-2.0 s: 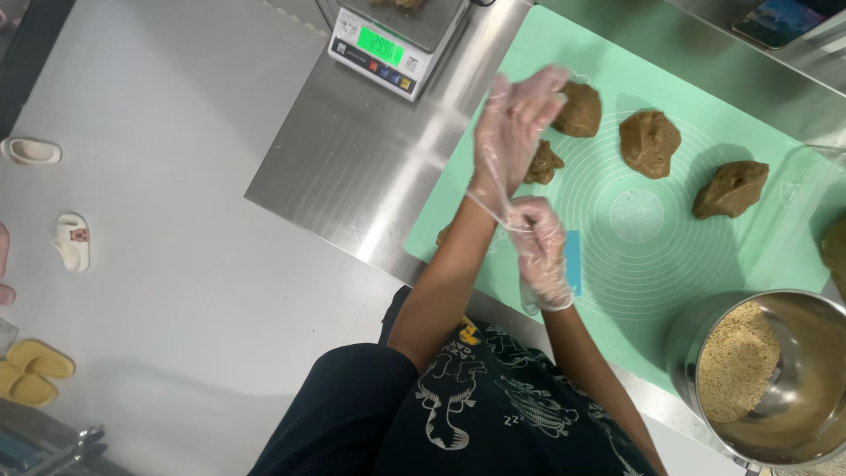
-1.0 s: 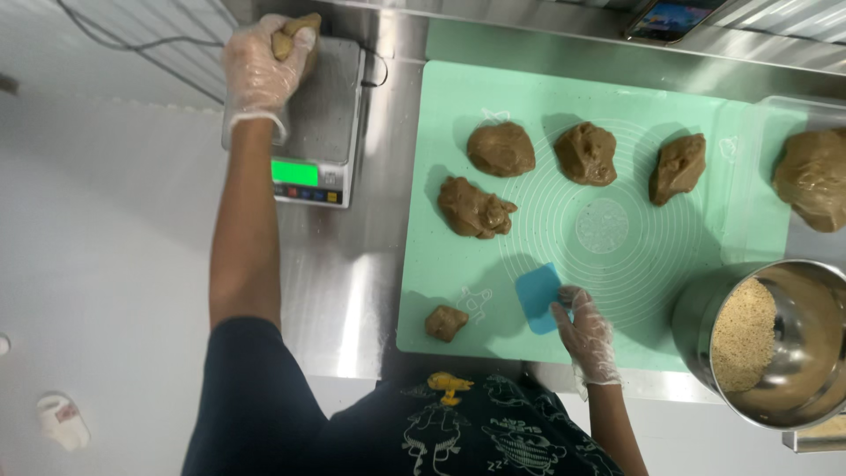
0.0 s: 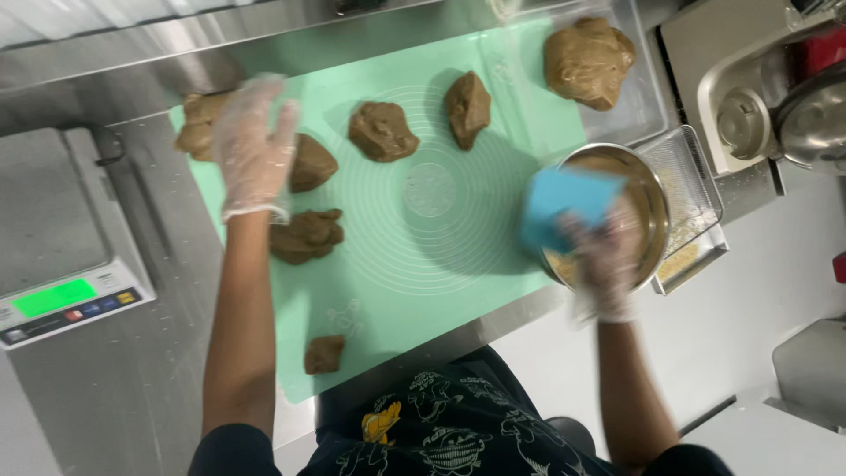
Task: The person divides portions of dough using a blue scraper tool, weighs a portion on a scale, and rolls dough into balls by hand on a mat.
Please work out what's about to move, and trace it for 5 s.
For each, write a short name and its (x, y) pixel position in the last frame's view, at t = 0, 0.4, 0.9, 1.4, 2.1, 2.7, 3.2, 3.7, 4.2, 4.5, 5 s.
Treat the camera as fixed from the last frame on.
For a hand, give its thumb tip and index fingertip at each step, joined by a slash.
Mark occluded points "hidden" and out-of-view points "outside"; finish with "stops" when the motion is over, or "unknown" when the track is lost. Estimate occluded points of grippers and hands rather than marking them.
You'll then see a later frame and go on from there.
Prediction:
blue plastic scraper: (568, 209) (627, 56) (624, 23) (577, 29) (556, 85) (462, 306) (324, 473) (357, 454) outside (294, 456) outside
brown dough portion: hidden hidden hidden (557, 99) outside outside stops
small brown dough lump: (324, 353) (324, 353) (324, 353) (324, 353) (324, 353) (324, 353) (324, 353) (336, 410) (329, 420) (325, 409) (321, 425)
large brown dough mass: (588, 61) (588, 61) (631, 53) (602, 52) (556, 133) stops
left hand: (293, 103)/(279, 83) (556, 98)/(566, 29) (575, 76)/(568, 57) (547, 112)/(527, 121) outside outside outside (316, 420)/(333, 391) (337, 426)/(317, 406) (332, 431)/(312, 408) (307, 420)/(300, 406)
right hand: (564, 216)/(595, 184) (618, 62)/(635, 39) (590, 58)/(610, 25) (565, 28)/(577, 3) (533, 67)/(545, 19) (482, 280)/(477, 248) (376, 398)/(362, 368) (398, 394)/(388, 361) (347, 417)/(334, 390) (348, 404)/(342, 379) (310, 416)/(306, 383)

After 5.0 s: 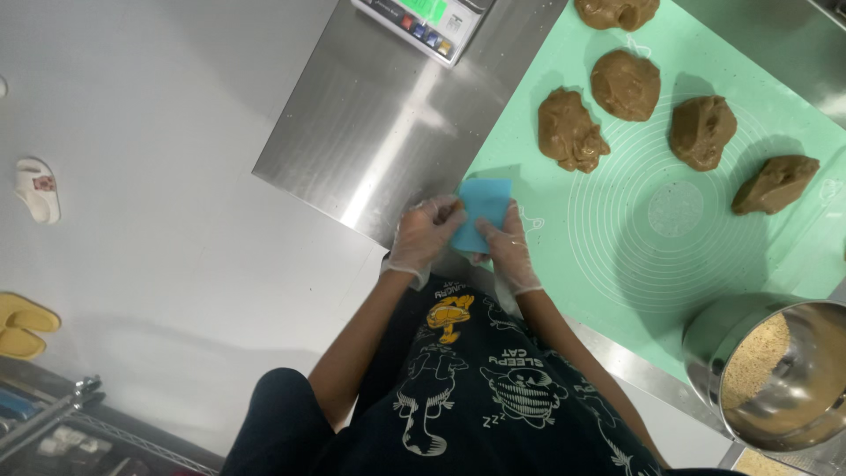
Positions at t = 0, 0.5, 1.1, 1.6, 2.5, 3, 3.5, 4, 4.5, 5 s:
blue plastic scraper: (482, 214) (567, 234) (549, 239) (548, 242) (482, 227) (480, 233) (547, 228) (558, 242) (546, 258) (575, 291)
small brown dough lump: (484, 232) (474, 237) (468, 227) (473, 205) (488, 215) (479, 206) (471, 196) stops
left hand: (465, 220)/(457, 208) outside (457, 230)/(475, 209) (463, 220)/(466, 180) (469, 236)/(461, 229) (442, 175)/(440, 167) unknown
right hand: (479, 219)/(489, 198) (554, 242)/(583, 216) (543, 248)/(564, 222) (541, 251)/(561, 223) (489, 240)/(496, 221) (481, 230)/(489, 205) (539, 230)/(554, 211) (551, 246)/(568, 223) (541, 262)/(553, 244) (576, 295)/(591, 286)

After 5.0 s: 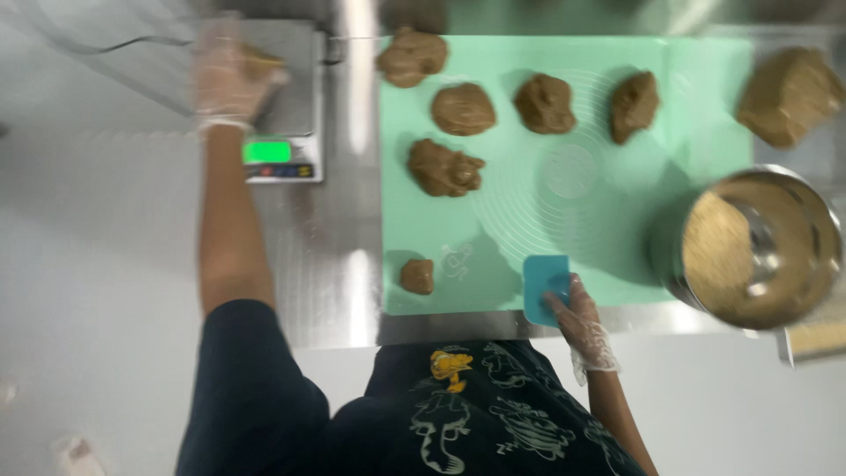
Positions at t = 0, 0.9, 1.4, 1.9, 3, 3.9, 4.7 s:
blue plastic scraper: (547, 290) outside (782, 82) (759, 78) (728, 113) (753, 166) (529, 267)
brown dough portion: (256, 63) (566, 202) stops
brown dough portion: hidden hidden hidden hidden (749, 162) (258, 54) (244, 117)
large brown dough mass: (789, 95) (789, 95) (771, 106) (778, 112) (772, 86) (764, 111) (764, 111)
left hand: (282, 76)/(222, 12) (723, 120)/(710, 102) (757, 132)/(728, 111) (767, 119)/(733, 89) (744, 155)/(734, 139) (239, 39)/(199, 16) (435, 269)/(409, 249)
right hand: (549, 294)/(558, 276) outside (801, 93)/(798, 77) (762, 94)/(780, 65) (738, 118)/(758, 91) (726, 176)/(745, 144) (528, 282)/(523, 250)

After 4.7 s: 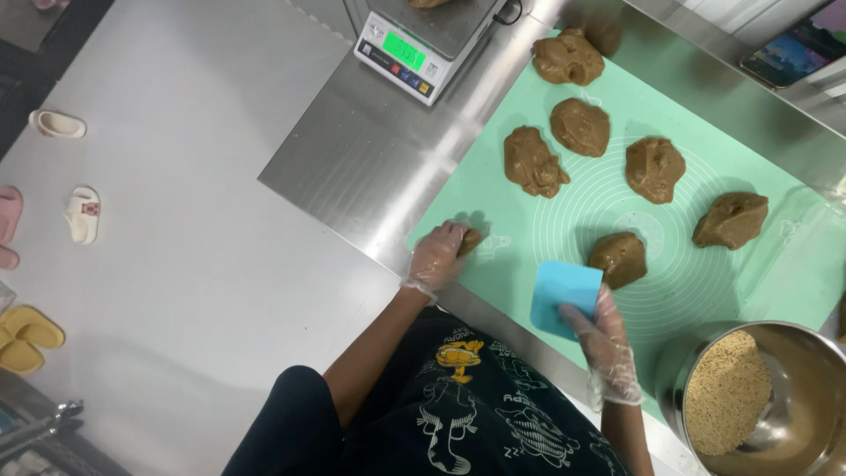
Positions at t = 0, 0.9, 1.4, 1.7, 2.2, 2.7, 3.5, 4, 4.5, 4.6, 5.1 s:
blue plastic scraper: (566, 299) (490, 272) (506, 274) (521, 274) (564, 300) (545, 310) (502, 288) (474, 251) (560, 283) (563, 288) (556, 315)
small brown dough lump: (468, 241) (493, 274) (488, 272) (485, 270) (485, 270) (477, 254) (478, 265) stops
left hand: (478, 251)/(467, 220) (481, 293)/(469, 271) (455, 214)/(456, 207) unknown
right hand: (557, 309)/(569, 282) (502, 279)/(505, 273) (506, 272)/(510, 254) (518, 272)/(527, 255) (560, 300)/(577, 282) (542, 310)/(552, 286) (504, 290)/(519, 269) (480, 270)/(492, 251) (554, 280)/(577, 260) (557, 289)/(580, 270) (552, 308)/(570, 289)

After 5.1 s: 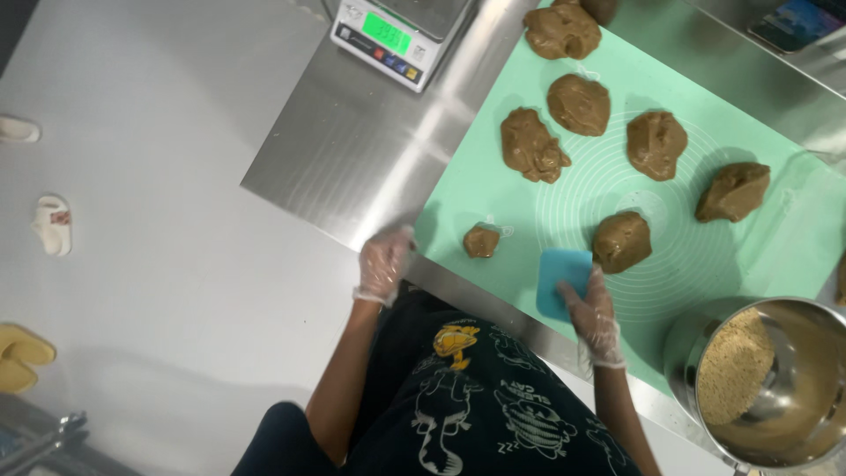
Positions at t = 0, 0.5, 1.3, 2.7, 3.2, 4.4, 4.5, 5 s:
blue plastic scraper: (564, 284) (533, 253) (492, 257) (559, 314) (542, 284) (586, 307) (602, 320) outside
brown dough portion: outside outside outside outside hidden (646, 178) (677, 228) (730, 253)
left hand: (407, 232)/(416, 245) (487, 254)/(486, 208) (453, 258)/(453, 253) (403, 158)/(406, 157) (430, 234)/(433, 217) (657, 165)/(656, 147) (722, 215)/(695, 203) (828, 263)/(828, 240)
right hand: (560, 278)/(578, 256) (529, 254)/(536, 235) (509, 263)/(513, 266) (564, 307)/(577, 291) (543, 280)/(548, 263) (595, 307)/(601, 299) (615, 321)/(621, 308) outside

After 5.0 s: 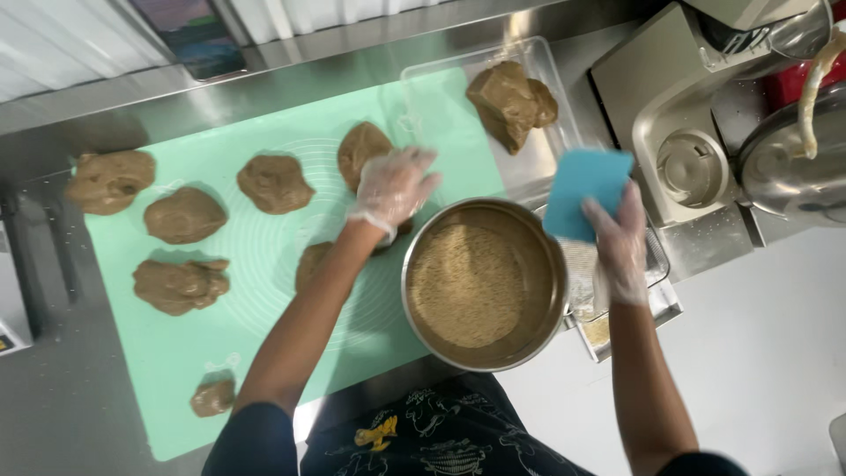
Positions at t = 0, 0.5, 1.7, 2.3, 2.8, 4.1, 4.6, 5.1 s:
blue plastic scraper: (587, 194) (584, 161) (483, 84) (518, 269) (420, 383) (273, 398) (272, 392) (278, 408)
brown dough portion: hidden hidden (266, 255) outside outside stops
large brown dough mass: (512, 104) (526, 102) (516, 106) (406, 217) stops
left hand: (438, 183)/(430, 161) (492, 102)/(515, 66) (260, 262)/(262, 247) outside (128, 447)/(148, 427) (263, 440)/(246, 424) (264, 415)/(267, 410) outside
right hand: (579, 204)/(599, 174) (584, 165)/(596, 142) (485, 90)/(505, 59) (398, 215)/(417, 178) (416, 403)/(427, 356) (287, 398)/(294, 387) (265, 399)/(265, 381) (271, 422)/(278, 383)

